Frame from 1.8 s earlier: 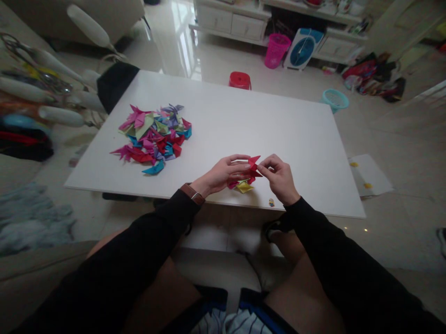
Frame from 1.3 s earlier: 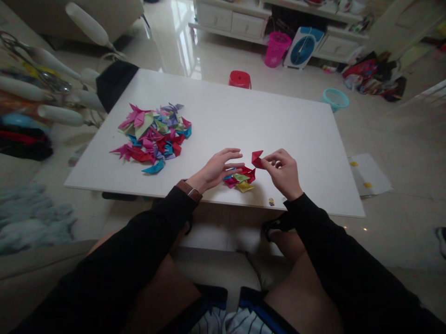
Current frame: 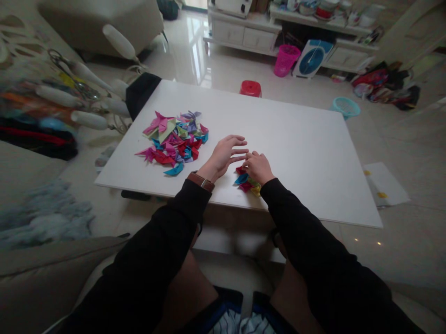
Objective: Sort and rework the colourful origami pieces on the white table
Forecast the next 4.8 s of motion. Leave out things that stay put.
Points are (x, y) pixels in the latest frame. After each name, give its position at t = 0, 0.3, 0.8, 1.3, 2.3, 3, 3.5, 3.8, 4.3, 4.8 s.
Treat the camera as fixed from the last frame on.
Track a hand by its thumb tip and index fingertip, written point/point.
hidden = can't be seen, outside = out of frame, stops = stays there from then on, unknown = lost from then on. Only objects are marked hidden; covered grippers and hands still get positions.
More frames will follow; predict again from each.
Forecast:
red origami piece: (194, 153) (194, 153) (194, 153) (198, 148) (292, 155) (293, 156) (289, 161) stops
left hand: (241, 144)/(244, 141) (239, 149)/(241, 150) (211, 163)/(197, 155) (212, 155)/(208, 154) (278, 155)/(285, 150) (278, 156)/(285, 153) (279, 168)/(282, 161) (285, 163)/(282, 158) (284, 163)/(285, 159) (278, 165)/(281, 157)
right hand: (243, 167)/(243, 170) (258, 175)/(257, 173) (266, 175)/(265, 176) (265, 177)/(264, 179) (292, 160)/(288, 158) (293, 160)/(290, 161) (290, 161)/(288, 163) stops

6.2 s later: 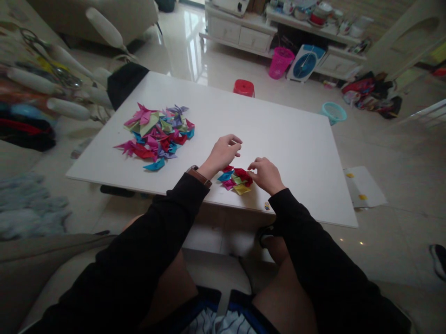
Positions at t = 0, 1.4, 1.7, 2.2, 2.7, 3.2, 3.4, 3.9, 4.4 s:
blue origami piece: (155, 166) hidden (213, 158) (242, 160) (243, 160) (241, 160) (244, 160) (250, 165) (249, 169)
left hand: (238, 147)/(242, 145) (187, 164)/(179, 162) (214, 161)/(213, 163) (239, 177)/(244, 173) (239, 177)/(244, 174) (238, 177)/(244, 174) (238, 175)/(246, 169) (229, 163)/(234, 162) (227, 163)/(231, 163)
right hand: (249, 171)/(248, 173) (254, 171)/(254, 175) (254, 170)/(253, 173) (254, 165)/(252, 160) (250, 171)/(247, 170) (251, 168)/(248, 171) (255, 167)/(252, 169) (260, 168)/(257, 169) (260, 172)/(256, 172)

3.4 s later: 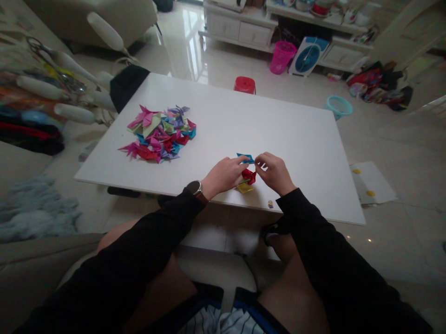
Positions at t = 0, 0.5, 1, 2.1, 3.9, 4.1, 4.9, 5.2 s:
blue origami piece: (246, 159) (253, 163) (252, 167) (252, 167) (252, 167) (252, 167) hidden hidden
blue origami piece: (176, 148) (176, 148) (176, 148) (174, 148) hidden (189, 153) (246, 157) (246, 158)
left hand: (240, 174)/(248, 168) (231, 162)/(236, 160) (230, 161)/(234, 162) (193, 163)/(183, 155) unknown
right hand: (258, 165)/(254, 167) (263, 166)/(260, 167) (263, 170)/(259, 170) (260, 172)/(257, 168) (261, 173)/(258, 172) (260, 174)/(258, 173) (251, 165)/(253, 163) (249, 166)/(253, 165)

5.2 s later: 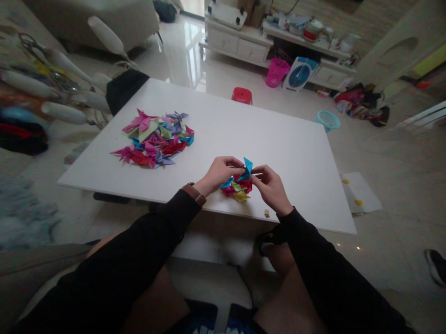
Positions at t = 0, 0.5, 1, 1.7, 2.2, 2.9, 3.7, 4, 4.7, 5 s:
blue origami piece: (247, 169) (248, 170) (246, 170) (248, 171) (248, 173) (245, 179) (246, 175) (250, 177) (260, 188) (255, 195)
left hand: (247, 173)/(244, 168) (247, 173)/(243, 169) (245, 172)/(242, 166) (248, 175)/(244, 166) (251, 176)/(246, 167) (242, 181)/(249, 168) (245, 170)/(246, 170) (246, 174)/(246, 173) (237, 166)/(239, 166) (237, 166)/(240, 166)
right hand: (248, 175)/(251, 174) (252, 173)/(252, 171) (250, 174)/(254, 172) (251, 173)/(256, 169) (251, 175)/(256, 171) (245, 178)/(250, 170) (251, 176)/(255, 174) (250, 181)/(248, 177) (263, 187)/(263, 190) (258, 194)/(258, 195)

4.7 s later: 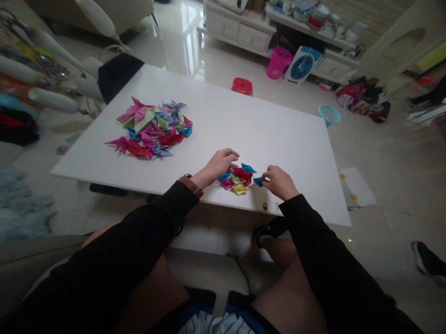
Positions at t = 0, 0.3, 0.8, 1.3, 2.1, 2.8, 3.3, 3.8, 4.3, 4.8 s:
blue origami piece: (259, 181) (255, 188) stops
red origami piece: (165, 141) (165, 141) (165, 141) (165, 141) (165, 141) (171, 137) (222, 143) (250, 174) (253, 176) (265, 175)
left hand: (237, 158)/(239, 158) (237, 159)/(240, 159) (236, 157)/(238, 158) (205, 163)/(195, 156) (180, 155)/(170, 147) (178, 154)/(173, 150) (209, 148)/(216, 148) (235, 177)/(244, 178) (237, 182)/(249, 185) (234, 170)/(242, 169)
right hand: (263, 180)/(262, 183) (258, 187)/(257, 188) (255, 186)/(253, 185) (257, 184)/(254, 183) (258, 184)/(255, 184) (257, 184)/(255, 184) (265, 170)/(262, 172) (252, 172)/(250, 170) (249, 178)/(247, 180) (267, 176)/(266, 178)

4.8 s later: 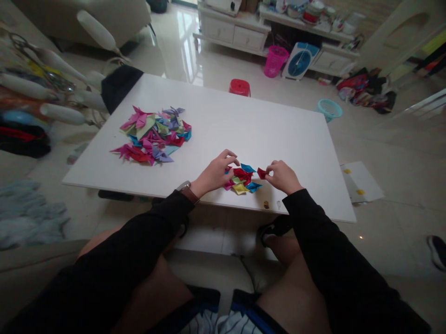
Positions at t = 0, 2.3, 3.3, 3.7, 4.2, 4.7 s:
red origami piece: (177, 142) hidden (247, 169) (246, 171) (240, 170) (230, 155)
right hand: (266, 174)/(265, 177) (264, 174)/(264, 178) (249, 170)/(247, 171) (247, 171)/(247, 175) (245, 172)/(242, 173) (255, 171)/(251, 173)

